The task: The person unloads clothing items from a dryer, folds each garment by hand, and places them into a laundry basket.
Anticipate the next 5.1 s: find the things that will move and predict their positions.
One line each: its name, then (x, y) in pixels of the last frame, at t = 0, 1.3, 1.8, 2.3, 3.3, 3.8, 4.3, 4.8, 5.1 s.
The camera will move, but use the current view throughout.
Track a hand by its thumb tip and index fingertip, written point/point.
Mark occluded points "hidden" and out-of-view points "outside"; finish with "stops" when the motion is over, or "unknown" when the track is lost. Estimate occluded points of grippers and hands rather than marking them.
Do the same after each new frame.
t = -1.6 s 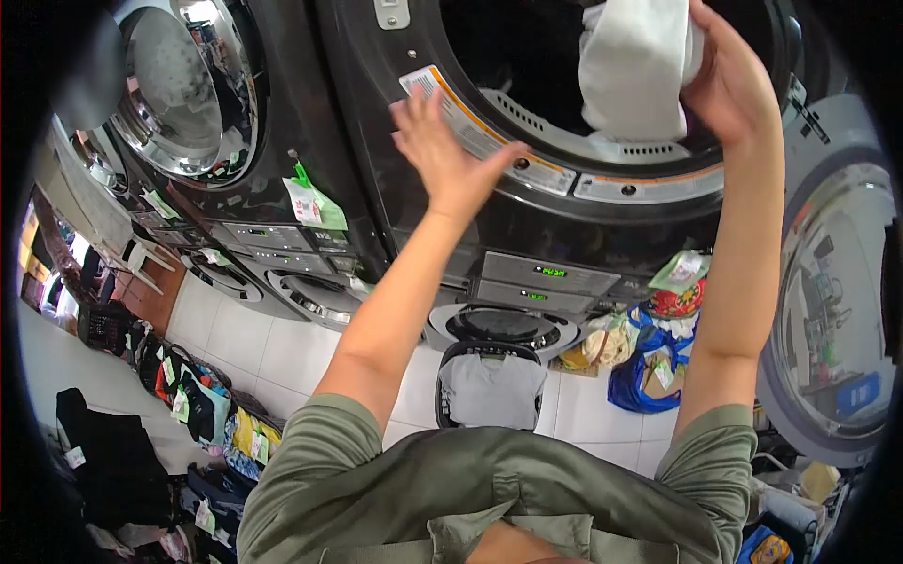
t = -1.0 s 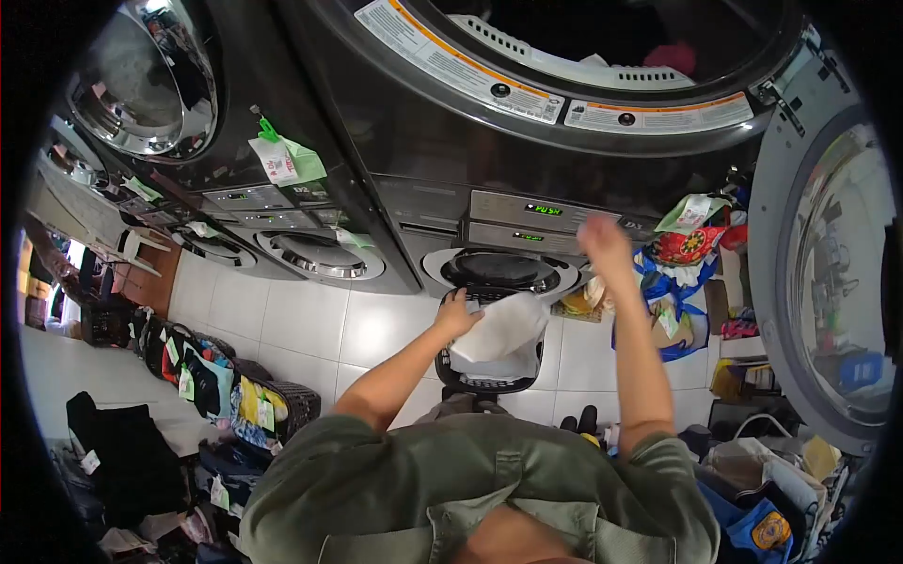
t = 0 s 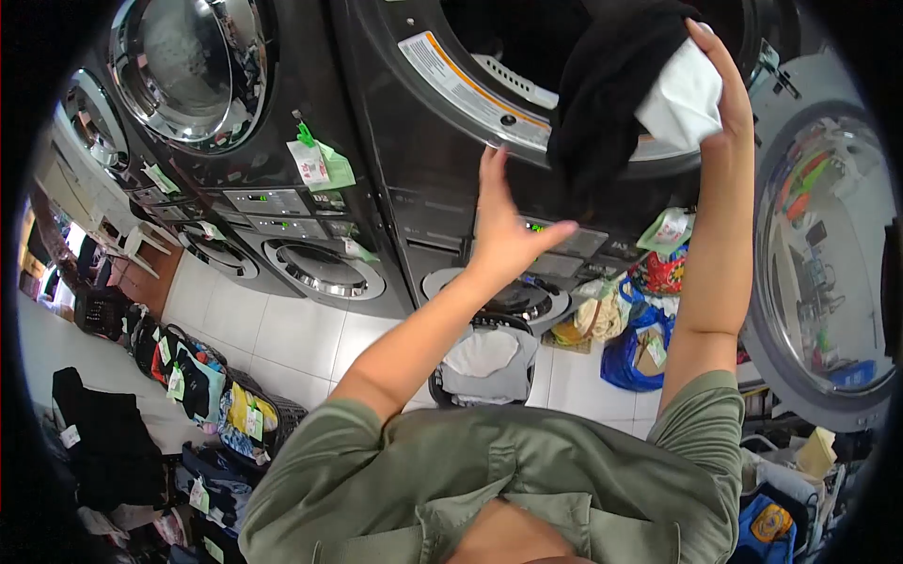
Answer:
small black garment: (607, 99) (461, 331) (469, 319) (482, 330) (478, 347) stops
dark navy T-shirt: hidden hidden hidden hidden outside (641, 169) (501, 350) (527, 349) (548, 340)
left hand: (559, 229)/(512, 160) (467, 288)/(464, 273) (412, 285)/(432, 278) (414, 337)/(415, 335) (431, 28)/(398, 4) (562, 170)/(521, 75) (471, 250)/(476, 256) (524, 289)/(525, 267) (523, 332)/(526, 301)
right hand: (701, 32)/(670, 20) (650, 102)/(632, 82) (522, 332)/(509, 321) (543, 340)/(541, 334) outside (761, 163)/(740, 121) (583, 338)/(577, 335) (566, 338)/(592, 288) (628, 260)/(609, 249)

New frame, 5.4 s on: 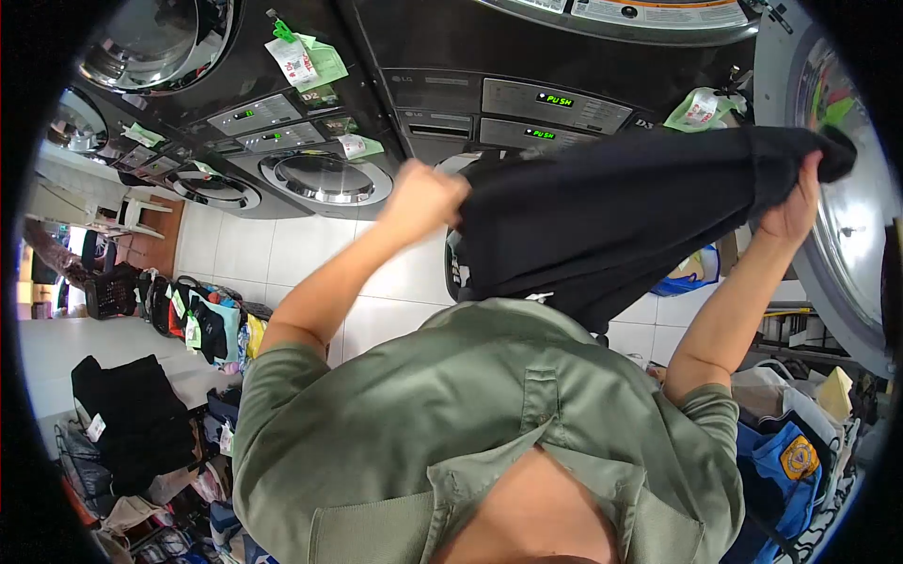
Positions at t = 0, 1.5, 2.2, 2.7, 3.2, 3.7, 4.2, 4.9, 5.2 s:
dark navy T-shirt: (600, 219) (501, 223) (487, 335) (494, 266) (502, 243) stops
olive printed T-shirt: hidden hidden hidden hidden outside outside hidden (589, 161) (530, 209)
left hand: (456, 230)/(455, 199) (368, 211)/(388, 211) (430, 309)/(429, 316) (586, 265)/(567, 241) outside outside unknown
right hand: (816, 165)/(798, 134) (648, 250)/(636, 251) (561, 310)/(550, 322) (579, 234)/(560, 245) outside unknown

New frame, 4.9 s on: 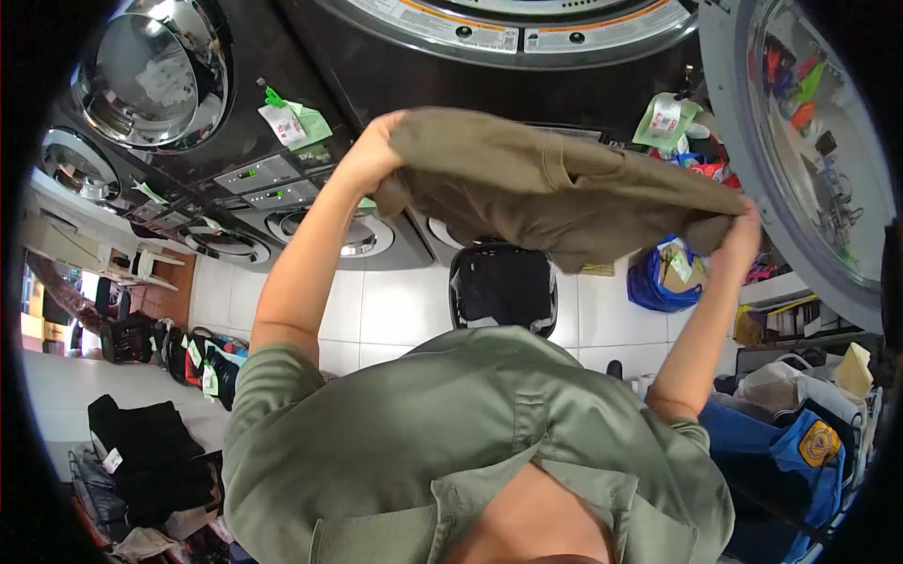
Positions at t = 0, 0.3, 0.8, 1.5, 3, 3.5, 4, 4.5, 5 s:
olive printed T-shirt: (550, 190) (501, 243) (504, 335) (499, 278) (496, 261) stops
left hand: (417, 144)/(429, 127) (333, 204)/(330, 189) (390, 328)/(428, 338) (387, 286)/(395, 285) (430, 49)/(399, 18) (386, 8)/outside (387, 10)/outside (385, 16)/outside (388, 15)/outside
right hand: (734, 208)/(731, 196) (749, 236)/(743, 223) (612, 331)/(598, 332) (631, 285)/(624, 281) (578, 139)/(571, 139) outside unknown

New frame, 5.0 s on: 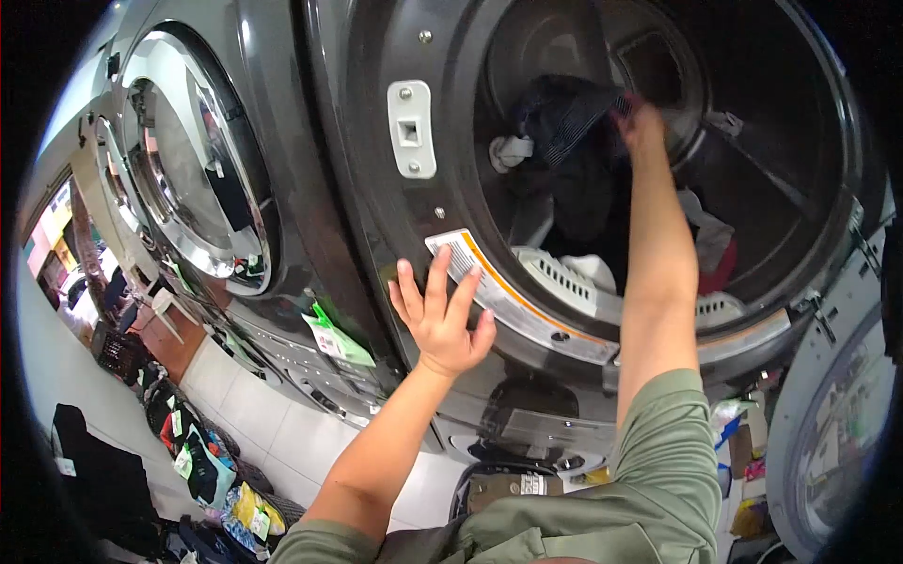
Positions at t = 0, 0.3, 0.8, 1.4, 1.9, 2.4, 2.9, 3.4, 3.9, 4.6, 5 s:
blue striped shorts: (567, 117) (695, 267) (579, 550) (509, 497) outside (535, 561) outside (507, 526) (516, 505) stops
dark gray sweatpants: (581, 190) (581, 190) (581, 190) (581, 190) (581, 190) (581, 190) (581, 190) (581, 190) (581, 190) (581, 190) (556, 156)
left hand: (485, 308)/(476, 271) (502, 314)/(474, 272) (530, 531)/(555, 499) (412, 518)/(421, 506) outside/(511, 562) outside outside outside outside/(420, 546) (485, 284)/(453, 237) (472, 286)/(453, 240)
right hand: (638, 92)/(631, 86) (833, 154)/(812, 117) outside/(699, 505) (576, 525)/(577, 511) outside/(555, 560) outside/(600, 563) outside (560, 538)/(551, 526) (583, 533)/(584, 530) (582, 207)/(580, 198) (562, 187)/(560, 170)

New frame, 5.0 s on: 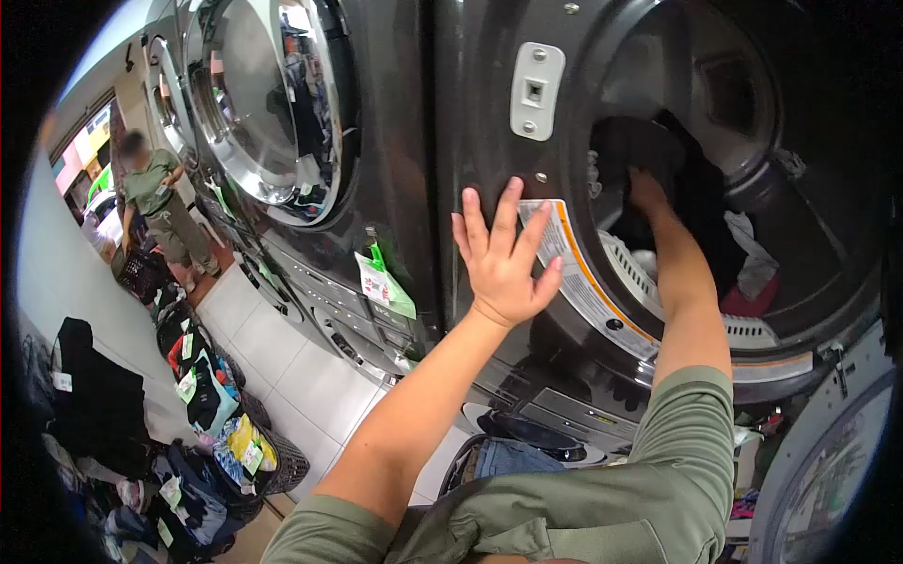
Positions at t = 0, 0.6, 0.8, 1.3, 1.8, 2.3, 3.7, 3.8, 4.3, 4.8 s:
dark gray sweatpants: (632, 152) (666, 212) (666, 212) (650, 191) (864, 424) outside outside outside outside outside
left hand: (554, 256)/(546, 208) (563, 263)/(550, 214) (559, 262)/(546, 214) (554, 261)/(547, 214) (556, 266)/(547, 220) (624, 500)/(635, 478) (564, 560)/(588, 527) outside/(585, 547) outside/(574, 559) (503, 541)/(518, 504)
right hand: (631, 183)/(631, 166) (780, 152)/(773, 143) (723, 209)/(731, 199) (682, 199)/(691, 201) unknown

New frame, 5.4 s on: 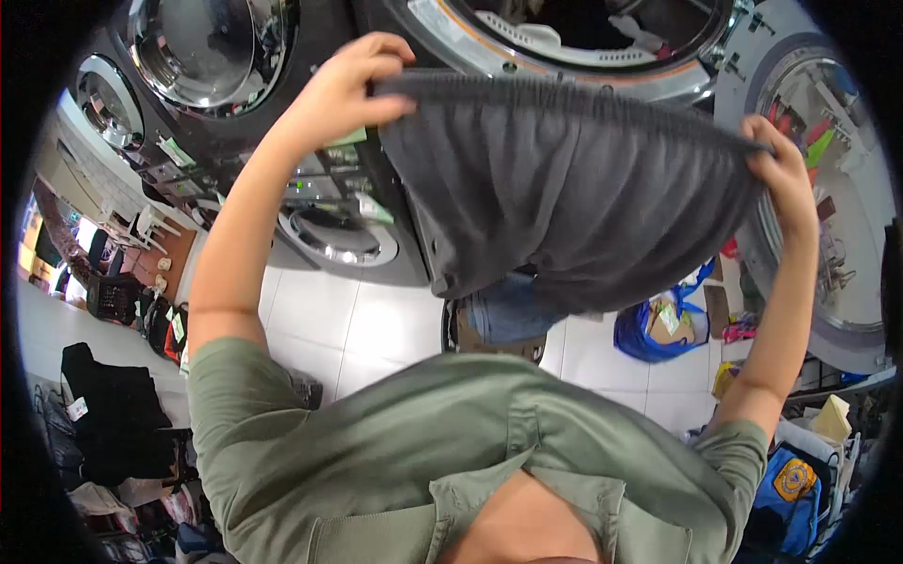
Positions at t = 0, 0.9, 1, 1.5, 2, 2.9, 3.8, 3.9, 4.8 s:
dark gray sweatpants: (564, 190) (600, 143) (601, 153) (611, 200) (613, 307) (513, 294) (509, 303) stops
left hand: (413, 101)/(402, 86) (519, 234)/(517, 227) (514, 243)/(510, 237) (505, 218)/(544, 231) (438, 308)/(442, 298) (442, 250)/(456, 263) (502, 290)/(486, 273) (507, 302)/(498, 281) (500, 321)/(501, 306)
right hand: (737, 157)/(739, 154) (726, 6)/outside (738, 15)/(728, 6) (759, 65)/(752, 52) (762, 238)/(762, 211) (577, 297)/(575, 294) (535, 284)/(555, 279) (521, 295)/(540, 285) (519, 334)/(521, 337)

